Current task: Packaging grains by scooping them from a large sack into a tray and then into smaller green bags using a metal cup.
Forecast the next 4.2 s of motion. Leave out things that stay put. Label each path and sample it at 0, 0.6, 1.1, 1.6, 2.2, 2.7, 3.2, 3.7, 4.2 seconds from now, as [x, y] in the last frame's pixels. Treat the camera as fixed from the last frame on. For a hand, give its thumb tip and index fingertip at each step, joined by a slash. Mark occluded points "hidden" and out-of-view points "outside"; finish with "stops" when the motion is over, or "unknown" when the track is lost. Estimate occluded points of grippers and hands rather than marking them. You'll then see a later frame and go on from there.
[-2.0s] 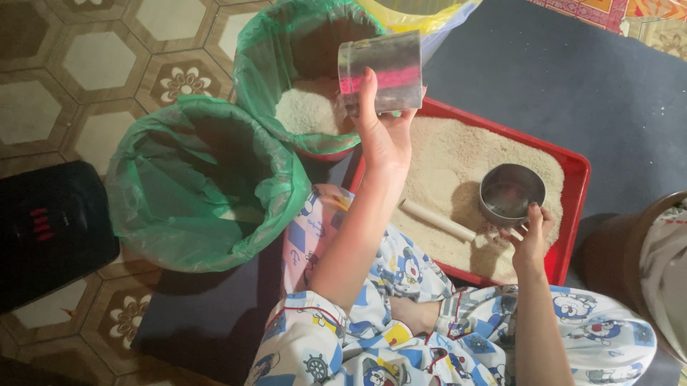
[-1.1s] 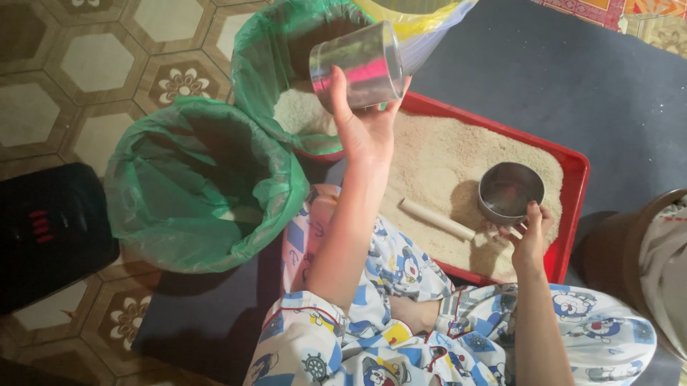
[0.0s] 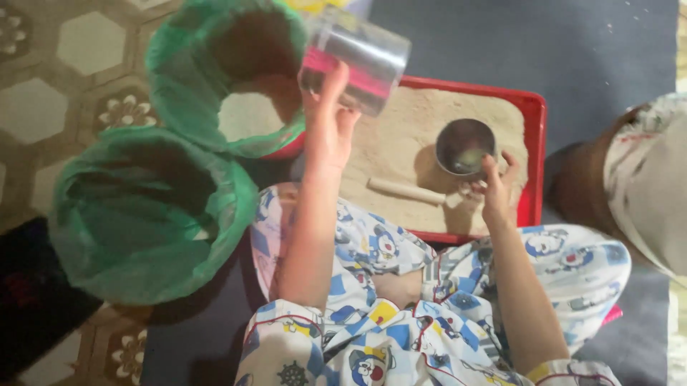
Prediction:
shiny steel measuring cup: [354, 61] [363, 97] [359, 97] [347, 121] [395, 161] [335, 113] [404, 138] [400, 127] [409, 135]
dark metal scooping cup: [465, 148] [518, 121] [419, 129] [504, 133] [446, 152] [488, 147] [456, 143] [456, 147] [474, 125]
left hand: [339, 77]/[325, 53] [389, 105]/[347, 93] [372, 115]/[364, 106] [362, 129]/[360, 127] [407, 152]/[396, 150] [358, 119]/[350, 115] [416, 137]/[405, 132] [408, 144]/[409, 139] [411, 158]/[416, 136]
right hand: [492, 161]/[503, 151] [478, 125]/[529, 116] [411, 169]/[426, 120] [479, 160]/[512, 124] [424, 163]/[463, 143] [456, 149]/[504, 139] [445, 150]/[479, 140] [479, 148]/[481, 157] [476, 133]/[513, 128]

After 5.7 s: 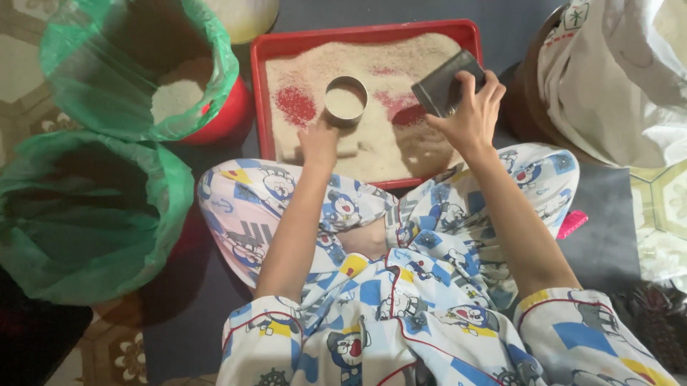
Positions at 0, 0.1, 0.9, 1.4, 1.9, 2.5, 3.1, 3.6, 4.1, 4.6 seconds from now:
dark metal scooping cup: [449, 85] [453, 94] [420, 126] [411, 105] [374, 61] [375, 65] [420, 98] [415, 96] stops
pale leveling stick: [320, 151] [312, 142] [308, 145] [308, 145] [308, 145] [308, 145] [344, 147] [322, 92] [323, 72] [321, 72]
left hand: [334, 140]/[334, 131] [319, 129]/[321, 124] [361, 172]/[334, 148] [376, 122]/[380, 111] [322, 133]/[322, 124] [313, 148]/[313, 143] [357, 153]/[356, 140] [342, 96]/[340, 87] [345, 81]/[346, 68] [343, 78]/[346, 71]
right hand: [433, 115]/[459, 76] [423, 122]/[464, 85] [389, 141]/[428, 119] [397, 110]/[438, 86] [363, 103]/[386, 46] [370, 115]/[378, 69] [397, 132]/[426, 85] [393, 127]/[429, 86] stops

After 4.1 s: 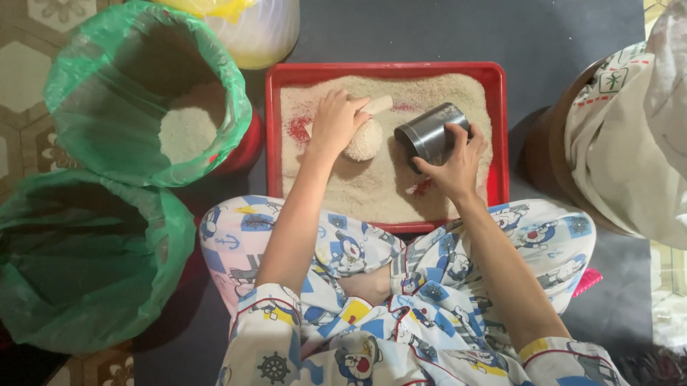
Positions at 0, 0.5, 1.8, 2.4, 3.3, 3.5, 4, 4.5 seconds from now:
pale leveling stick: [352, 114] [351, 115] [362, 127] [363, 136] [362, 164] [352, 204] stops
left hand: [368, 115]/[370, 103] [366, 113]/[370, 106] [374, 126]/[377, 123] [374, 138]/[376, 135] [370, 163]/[372, 160] [367, 147]/[361, 144] [362, 170]/[346, 111] [378, 163]/[357, 115]

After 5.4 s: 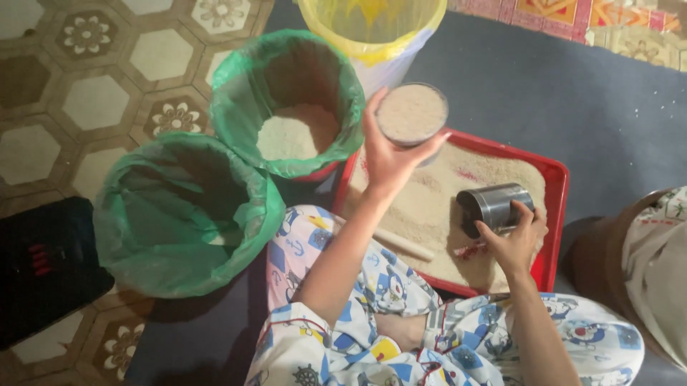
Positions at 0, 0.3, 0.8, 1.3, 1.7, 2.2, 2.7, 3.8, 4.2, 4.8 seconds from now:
shiny steel measuring cup: [412, 120] [364, 102] [358, 105] [359, 107] [360, 107] [359, 107] [360, 108] [359, 111] [359, 113] [362, 120]
left hand: [450, 137]/[383, 86] [398, 105]/[331, 75] [363, 97]/[331, 85] [364, 95]/[333, 81] [366, 91]/[333, 80] [357, 92]/[328, 79] [361, 88]/[330, 73] [370, 93]/[338, 80] [367, 93]/[337, 82] [369, 101]/[341, 86]

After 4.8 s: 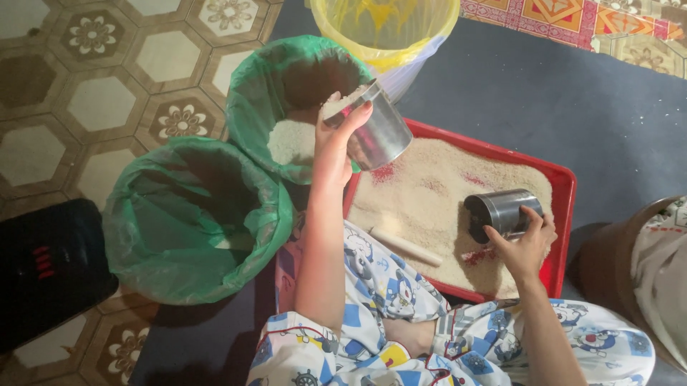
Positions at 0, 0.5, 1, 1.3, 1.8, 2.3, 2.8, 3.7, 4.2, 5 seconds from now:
shiny steel measuring cup: [371, 125] [373, 120] [371, 115] stops
left hand: [378, 106]/[349, 90] [376, 102]/[352, 86] [367, 96]/[343, 85] [363, 92]/[338, 86] [358, 90]/[334, 87] [356, 89]/[336, 90] [360, 91]/[338, 88] [356, 88]/[328, 90] [349, 90]/[334, 92] [349, 89]/[338, 93]

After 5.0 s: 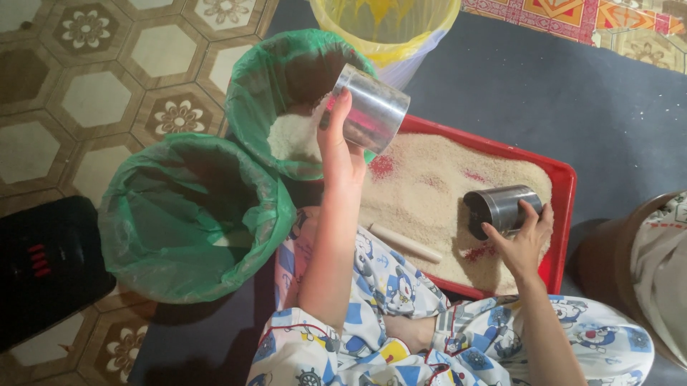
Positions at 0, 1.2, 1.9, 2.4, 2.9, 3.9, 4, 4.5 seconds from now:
left hand: [348, 86]/[337, 90] [350, 82]/[329, 91] [344, 86]/[328, 104] [345, 91]/[335, 96] [355, 92]/[348, 95] [349, 97]/[345, 94] [349, 97]/[343, 95] [344, 93]/[339, 96]
right hand: [481, 227]/[521, 202] [537, 208]/[527, 208] stops

